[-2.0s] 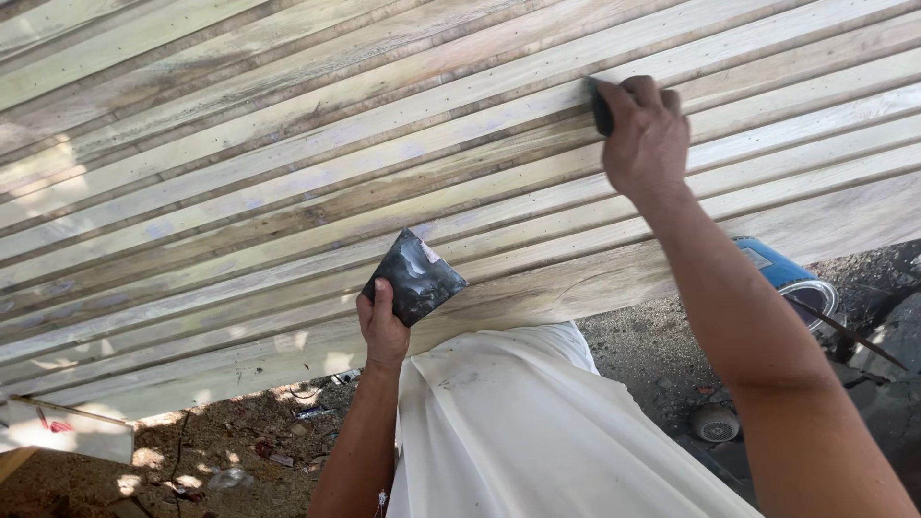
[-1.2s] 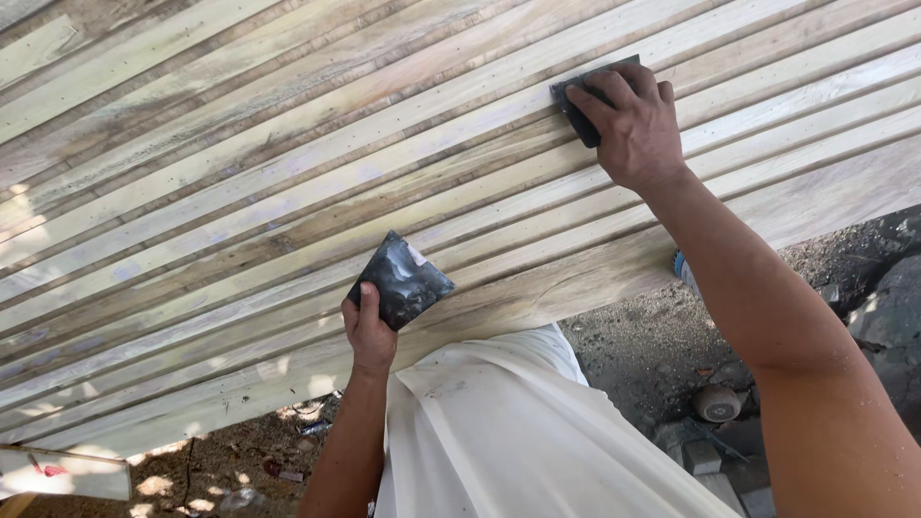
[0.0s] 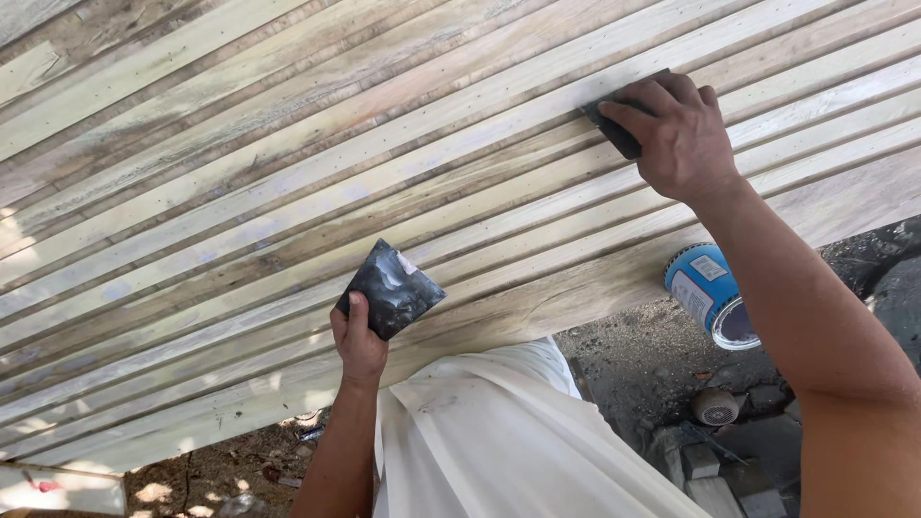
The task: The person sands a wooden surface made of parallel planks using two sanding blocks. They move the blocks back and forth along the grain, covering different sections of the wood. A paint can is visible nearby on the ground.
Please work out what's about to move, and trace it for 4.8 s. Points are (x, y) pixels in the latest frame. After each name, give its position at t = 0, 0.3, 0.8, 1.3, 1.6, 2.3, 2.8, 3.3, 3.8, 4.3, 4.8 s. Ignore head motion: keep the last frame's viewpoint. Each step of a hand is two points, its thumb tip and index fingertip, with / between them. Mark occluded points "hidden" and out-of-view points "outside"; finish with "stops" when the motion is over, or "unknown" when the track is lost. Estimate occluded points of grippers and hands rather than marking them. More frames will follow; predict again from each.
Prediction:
dark scraper blade smeared with putty: (390, 289) (395, 284) (404, 281) (404, 281) (401, 283) (403, 287) (408, 288) (397, 291) (410, 361) outside (749, 391)
plain black scraper blade: (627, 111) (620, 102) (616, 107) (678, 78) (699, 73) (742, 73) (774, 65) (801, 48) outside outside (907, 410)
left hand: (353, 299)/(372, 286) (357, 296)/(372, 285) (367, 285)/(381, 274) (367, 284)/(388, 279) (366, 286)/(379, 279) (367, 283)/(384, 280) (369, 284)/(385, 275) (358, 295)/(376, 290) (374, 386)/(394, 358) outside (744, 428)/(727, 378)
right hand: (620, 125)/(605, 106) (626, 121)/(603, 104) (619, 121)/(596, 100) (676, 105)/(660, 80) (694, 92)/(683, 70) (735, 90)/(727, 70) (773, 89)/(759, 72) (803, 72)/(787, 54) outside outside (918, 424)/(888, 383)

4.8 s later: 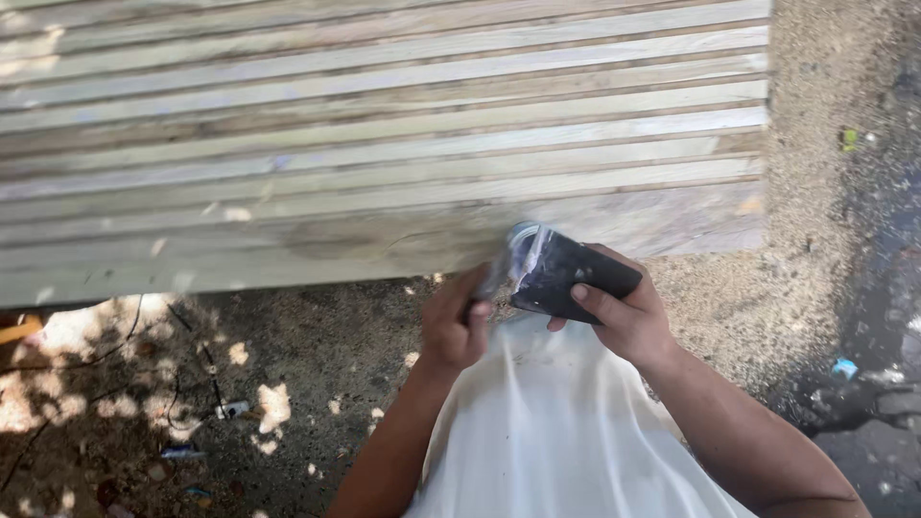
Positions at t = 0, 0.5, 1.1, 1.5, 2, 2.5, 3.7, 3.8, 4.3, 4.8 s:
dark scraper blade smeared with putty: (492, 276) (447, 264) (455, 264) (458, 263) (459, 267) (443, 272) (472, 242) (473, 242) (479, 242) (487, 233)
plain black scraper blade: (570, 276) (630, 94) (610, 106) (588, 98) (554, 105) (664, 97) (700, 120) (699, 128) (699, 115) (694, 109)
left hand: (481, 301)/(481, 269) (434, 268)/(442, 264) (441, 266)/(448, 268) (446, 270)/(453, 272) (446, 271)/(453, 270) (429, 275)/(437, 272) (459, 243)/(464, 242) (460, 243)/(464, 241) (467, 240)/(470, 239) (473, 236)/(476, 235)
right hand: (576, 287)/(559, 255) (647, 94)/(630, 77) (618, 108)/(607, 92) (594, 107)/(580, 95) (560, 115)/(543, 93) (661, 93)/(655, 80) (707, 117)/(698, 108) (701, 129)/(691, 114) (702, 120)/(695, 107) (693, 107)/(686, 100)

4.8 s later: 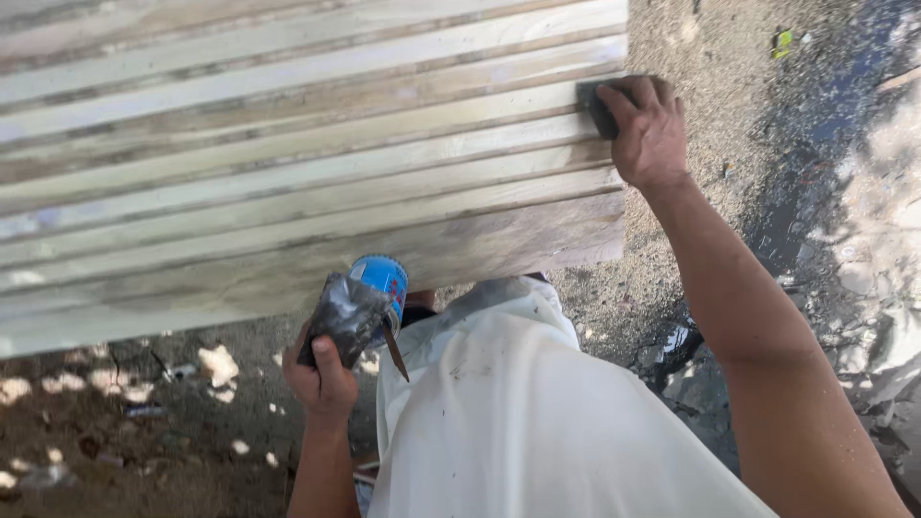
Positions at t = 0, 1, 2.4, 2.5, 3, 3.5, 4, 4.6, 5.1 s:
dark scraper blade smeared with putty: (345, 321) (341, 325) (344, 336) (341, 338) (338, 339) (339, 337) (338, 338) (332, 335) (321, 330)
plain black scraper blade: (609, 107) (552, 140) (469, 154) (460, 152) (466, 154) (458, 126) (447, 134) (417, 155) (411, 162)
left hand: (319, 343)/(337, 316) (313, 346)/(333, 316) (320, 353)/(337, 325) (316, 355)/(333, 323) (315, 358)/(332, 329) (315, 354)/(335, 326) (312, 355)/(333, 326) (307, 354)/(326, 324) (292, 353)/(316, 321)
right hand: (607, 105)/(600, 92) (553, 151)/(539, 132) (474, 171)/(453, 143) (465, 167)/(444, 138) (471, 165)/(448, 136) (466, 140)/(441, 109) (458, 144)/(437, 122) (426, 171)/(400, 141) (429, 171)/(399, 146)

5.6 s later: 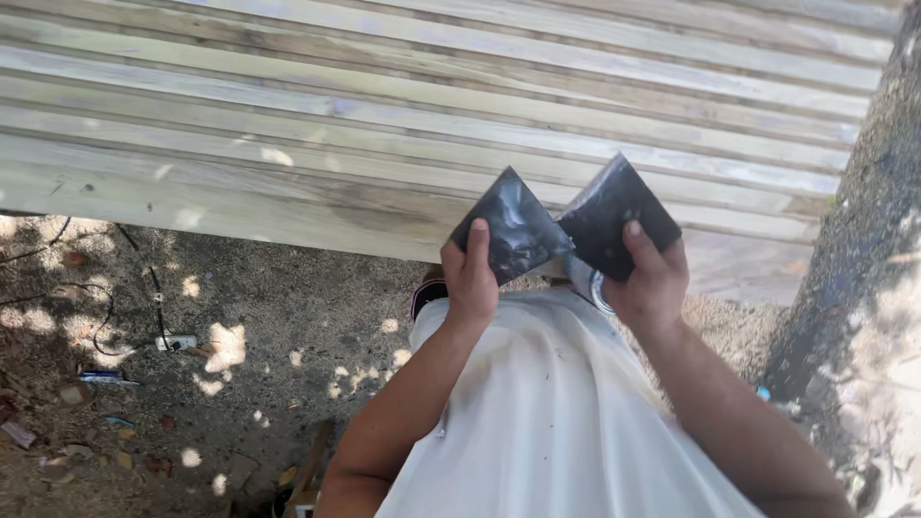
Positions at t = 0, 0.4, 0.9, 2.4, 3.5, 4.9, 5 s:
dark scraper blade smeared with putty: (509, 229) (382, 262) (366, 309) (320, 207) (317, 210) (327, 217) (327, 215)
plain black scraper blade: (617, 219) (506, 332) (451, 328) (555, 156) (504, 163) (441, 145) (440, 145)
left hand: (478, 225)/(499, 220) (345, 255)/(385, 255) (343, 306)/(368, 282) (307, 189)/(309, 215) (306, 194)/(314, 207) (310, 197)/(326, 216) (309, 197)/(326, 215)
right hand: (631, 232)/(630, 203) (506, 339)/(504, 314) (454, 322)/(452, 310) (565, 164)/(557, 141) (513, 171)/(503, 145) (444, 162)/(437, 127) (442, 164)/(435, 126)

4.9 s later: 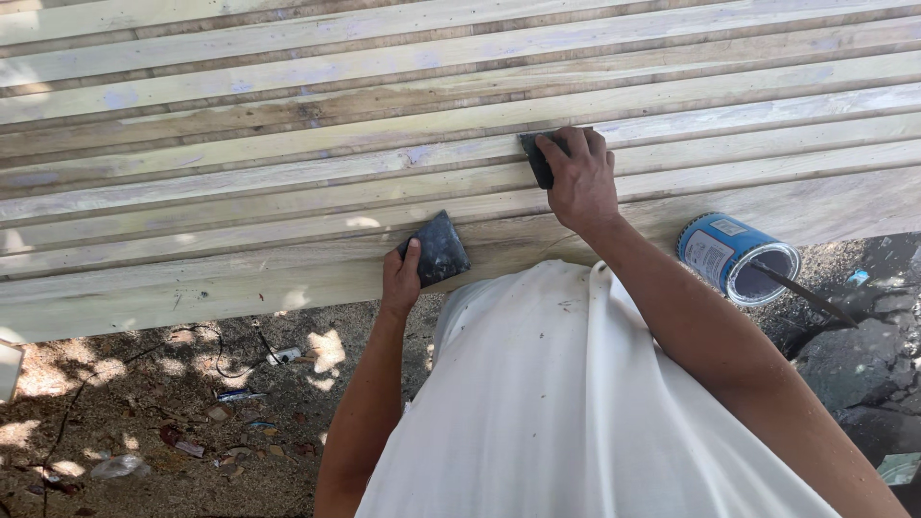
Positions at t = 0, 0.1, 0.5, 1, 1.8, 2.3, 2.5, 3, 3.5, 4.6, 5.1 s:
dark scraper blade smeared with putty: (433, 250) (433, 249) (430, 249) (435, 252) (431, 260) (426, 256) (427, 250) (417, 255) (412, 253) (476, 316) (405, 278)
plain black scraper blade: (548, 155) (546, 155) (550, 158) (542, 135) (518, 157) (610, 135) (605, 130) (680, 140) (688, 124) (754, 117) (600, 172)
left hand: (414, 238)/(430, 249) (414, 238)/(431, 248) (411, 238)/(427, 250) (418, 238)/(432, 250) (413, 247)/(428, 261) (408, 244)/(420, 259) (406, 242)/(419, 255) (396, 242)/(410, 250) (390, 240)/(395, 243) (446, 310)/(454, 304) (376, 271)/(376, 257)
right hand: (555, 172)/(539, 137) (553, 174)/(537, 138) (559, 171)/(538, 150) (555, 142)/(534, 116) (534, 163)/(513, 140) (619, 144)/(602, 115) (610, 148)/(592, 119) (695, 152)/(675, 121) (695, 143)/(676, 119) (767, 122)/(745, 106) (607, 179)/(587, 154)

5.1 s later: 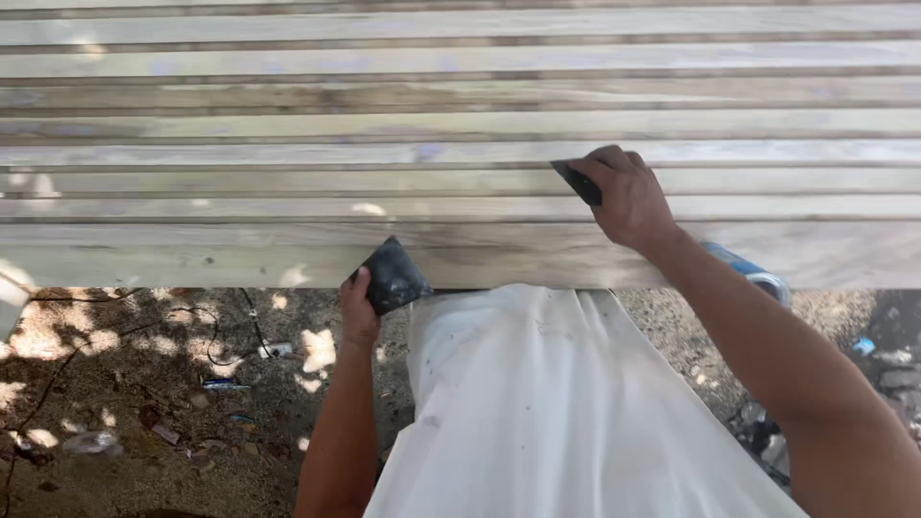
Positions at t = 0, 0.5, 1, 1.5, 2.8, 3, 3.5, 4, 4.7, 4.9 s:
dark scraper blade smeared with putty: (390, 276) (344, 264) (341, 277) (354, 251) (442, 263) (416, 263) (401, 259) (396, 258) (401, 251) (411, 259)
plain black scraper blade: (581, 180) (447, 141) (436, 166) (445, 240) (499, 257) (525, 239) (471, 171) (482, 162) (501, 165) (505, 185)
left hand: (361, 267)/(363, 253) (319, 256)/(335, 257) (317, 262)/(336, 262) (329, 241)/(350, 250) (424, 273)/(435, 256) (390, 263)/(411, 258) (376, 258)/(397, 255) (375, 257)/(395, 267) (378, 250)/(398, 256) (382, 250)/(400, 250)
right hand: (589, 188)/(570, 162) (460, 155)/(442, 131) (442, 169)/(426, 149) (448, 238)/(447, 225) (498, 257)/(500, 256) (525, 249)/(517, 220) (494, 178)/(468, 163) (494, 172)/(478, 154) (518, 183)/(496, 158) (517, 183)/(495, 165)

